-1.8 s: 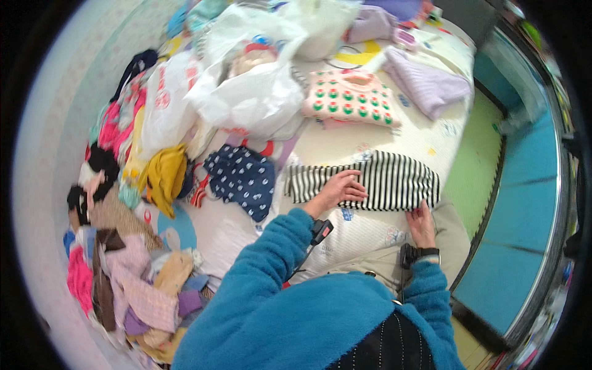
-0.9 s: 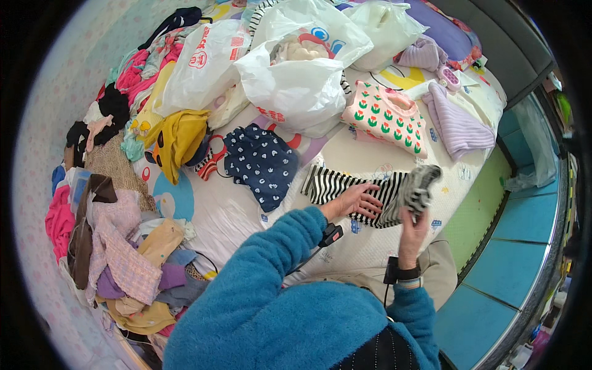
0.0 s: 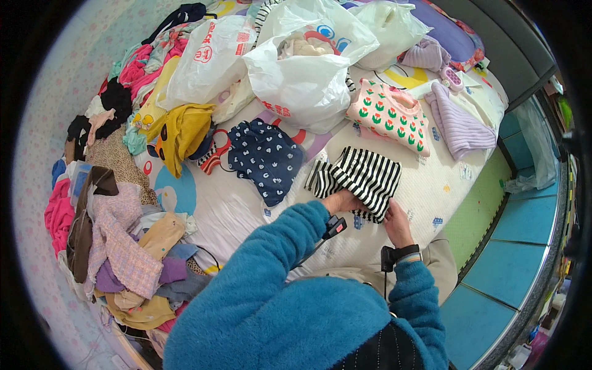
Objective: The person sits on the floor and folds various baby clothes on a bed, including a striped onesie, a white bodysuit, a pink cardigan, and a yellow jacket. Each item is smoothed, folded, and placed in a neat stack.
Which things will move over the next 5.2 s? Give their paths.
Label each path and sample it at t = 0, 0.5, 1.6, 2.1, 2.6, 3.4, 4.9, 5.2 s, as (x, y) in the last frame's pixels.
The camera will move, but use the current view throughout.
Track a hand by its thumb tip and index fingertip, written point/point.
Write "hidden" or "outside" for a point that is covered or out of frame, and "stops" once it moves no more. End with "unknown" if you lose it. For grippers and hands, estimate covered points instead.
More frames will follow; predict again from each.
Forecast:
black-and-white striped baby pants: (363, 181) (361, 182) (347, 184) (343, 191) (277, 159) stops
cream-white baby bodysuit: (233, 99) (233, 99) (233, 99) (233, 99) (233, 99) (229, 103) (384, 215) (384, 214)
left hand: (365, 181)/(377, 188) (344, 178)/(349, 170) (316, 183)/(305, 177) (328, 188)/(332, 184) (252, 164)/(253, 154) (228, 121)/(226, 117) (334, 203)/(337, 193) (328, 204)/(331, 198)
right hand: (392, 200)/(384, 199) (383, 198)/(378, 197) (372, 202)/(369, 200) (376, 213)/(368, 209) (379, 215)/(369, 211) (378, 213)/(368, 212) (373, 233)/(367, 228) (385, 248)/(379, 251)

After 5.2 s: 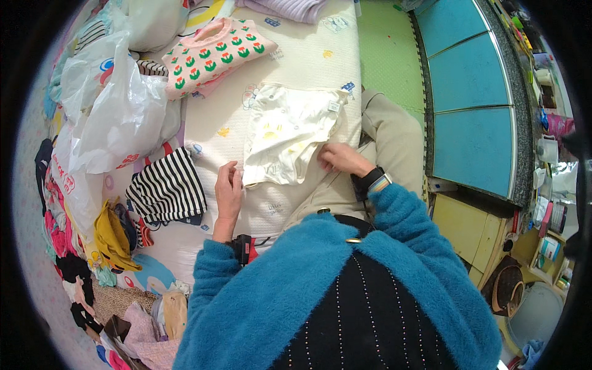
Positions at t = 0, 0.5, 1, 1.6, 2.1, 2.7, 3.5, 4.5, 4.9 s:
cream-white baby bodysuit: (289, 132) (289, 132) (245, 142) (243, 143) (254, 144) (260, 156) (271, 156) (276, 138) (280, 125)
left hand: (239, 173)/(237, 164) (261, 175)/(255, 161) (199, 159)/(200, 153) (214, 167)/(233, 153) (252, 179)/(249, 174) (260, 202)/(254, 213) (241, 101)/(237, 95) (259, 70)/(261, 76) (253, 92)/(252, 85)
right hand: (323, 155)/(322, 161) (320, 125)/(323, 129) (299, 148)/(294, 137) (279, 153)/(274, 147) (305, 127)/(285, 137) (311, 170)/(314, 166) (307, 165)/(314, 164) (307, 153)/(309, 157) (331, 127)/(329, 128)

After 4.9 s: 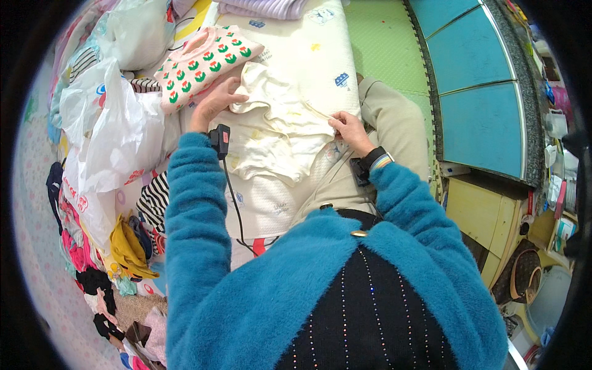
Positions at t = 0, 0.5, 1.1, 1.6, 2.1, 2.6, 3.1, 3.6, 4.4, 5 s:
cream-white baby bodysuit: (278, 125) (268, 126) (272, 124) (269, 125) (260, 125) (266, 127) (267, 125) (269, 127) (264, 122) (258, 133)
left hand: (248, 95)/(247, 88) (214, 117)/(211, 109) (234, 114)/(234, 111) (216, 124)/(221, 115) (207, 116)/(207, 113) (224, 109)/(219, 105) (227, 112)/(220, 108) (228, 114)/(219, 109) (284, 147)/(295, 125) (285, 169)/(300, 151)
right hand: (330, 120)/(329, 122) (331, 120)/(331, 120) (331, 120)/(331, 121) (318, 119)/(323, 116) (293, 153)/(301, 155) (303, 142)/(303, 154) (288, 151)/(298, 159) (305, 181)/(314, 182) (311, 135)/(316, 131) (308, 152)/(306, 146)

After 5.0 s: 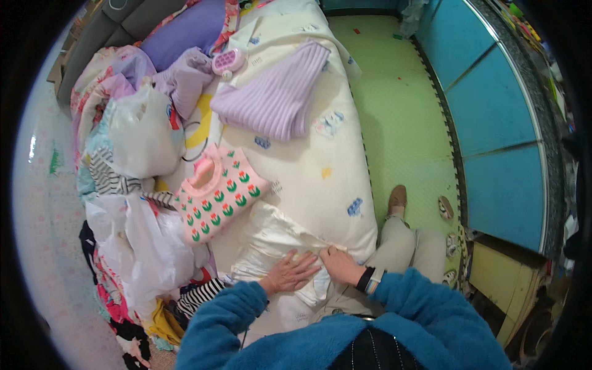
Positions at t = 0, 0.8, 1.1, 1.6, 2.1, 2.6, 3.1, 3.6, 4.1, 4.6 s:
cream-white baby bodysuit: (280, 248) (279, 240) (287, 240) (287, 260) (278, 252) (288, 251) (297, 237) (291, 237) (287, 232) (288, 233)
left hand: (306, 280)/(319, 266) (308, 271)/(318, 260) (308, 266)/(321, 255) (309, 265)/(319, 252) (309, 267)/(317, 252) (283, 227)/(291, 215) (287, 185)/(290, 178) (249, 224)/(244, 212) (240, 226)/(236, 227) (239, 213)/(238, 213)
right hand: (327, 264)/(326, 257) (317, 259)/(325, 243) (332, 268)/(335, 256) (303, 299)/(309, 290) (298, 256)/(294, 248) (316, 242)/(315, 239) (325, 234)/(327, 225) (341, 225)/(342, 214) (337, 230)/(348, 206) (338, 229)/(342, 214)

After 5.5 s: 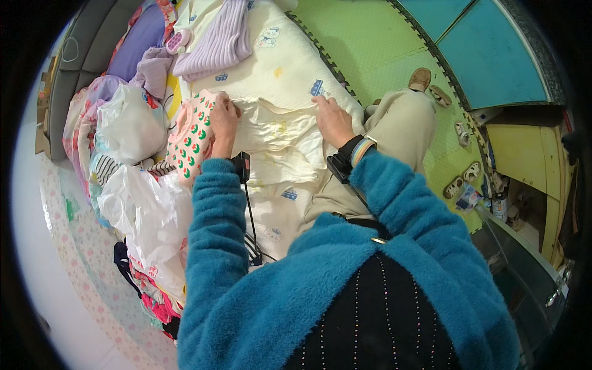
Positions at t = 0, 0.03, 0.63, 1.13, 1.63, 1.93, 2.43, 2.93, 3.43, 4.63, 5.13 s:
cream-white baby bodysuit: (278, 142) (277, 142) (273, 144) (274, 146) (277, 145) (278, 146) (275, 146) (272, 147) (269, 131) (265, 117) (264, 118)
left hand: (232, 104)/(230, 99) (232, 104)/(231, 99) (283, 172)/(287, 166) (234, 179)/(223, 174) (244, 152)/(242, 148) (246, 149)/(243, 145) (231, 164)/(222, 161) (233, 183)/(232, 189) (205, 156)/(206, 148) (268, 133)/(265, 111) (267, 131)/(263, 108)
right hand: (320, 116)/(317, 104) (320, 115)/(316, 101) (309, 165)/(315, 170) (312, 162)/(320, 169) (313, 161)/(319, 168) (313, 160)/(321, 167) (315, 155)/(323, 163) (311, 169)/(313, 158) (312, 127)/(312, 124) (304, 130)/(300, 121) (300, 139)/(292, 118)

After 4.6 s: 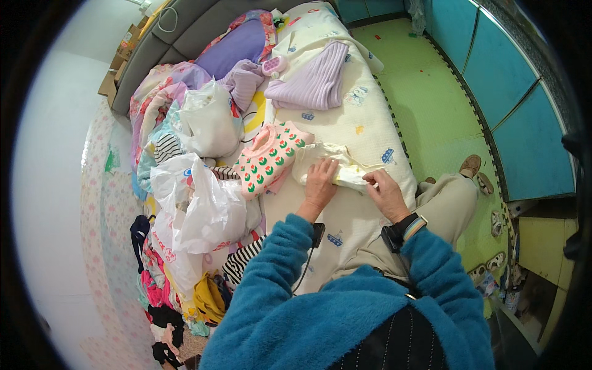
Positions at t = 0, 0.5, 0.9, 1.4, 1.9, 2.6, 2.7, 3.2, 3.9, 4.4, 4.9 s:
cream-white baby bodysuit: (338, 166) (339, 168) (350, 187) (349, 193) (357, 193) (356, 192) (356, 193) (329, 185) (264, 147) (258, 152) (258, 152)
left hand: (333, 180)/(337, 160) (335, 179)/(339, 157) (338, 182)/(344, 165) (330, 178)/(336, 170) (322, 174)/(344, 184) (338, 191)/(347, 186) (336, 188)/(347, 185) (306, 175)/(313, 168) (255, 166)/(260, 162) (216, 210)/(200, 201) (190, 232)/(186, 229)
right hand: (368, 189)/(367, 179) (362, 195)/(361, 175) (360, 185)/(371, 161) (356, 194)/(356, 186) (365, 182)/(367, 175) (364, 186)/(365, 172) (363, 188)/(363, 175) (360, 196)/(360, 189) (365, 204)/(363, 202) (370, 202)/(367, 201) (375, 201)/(371, 199)

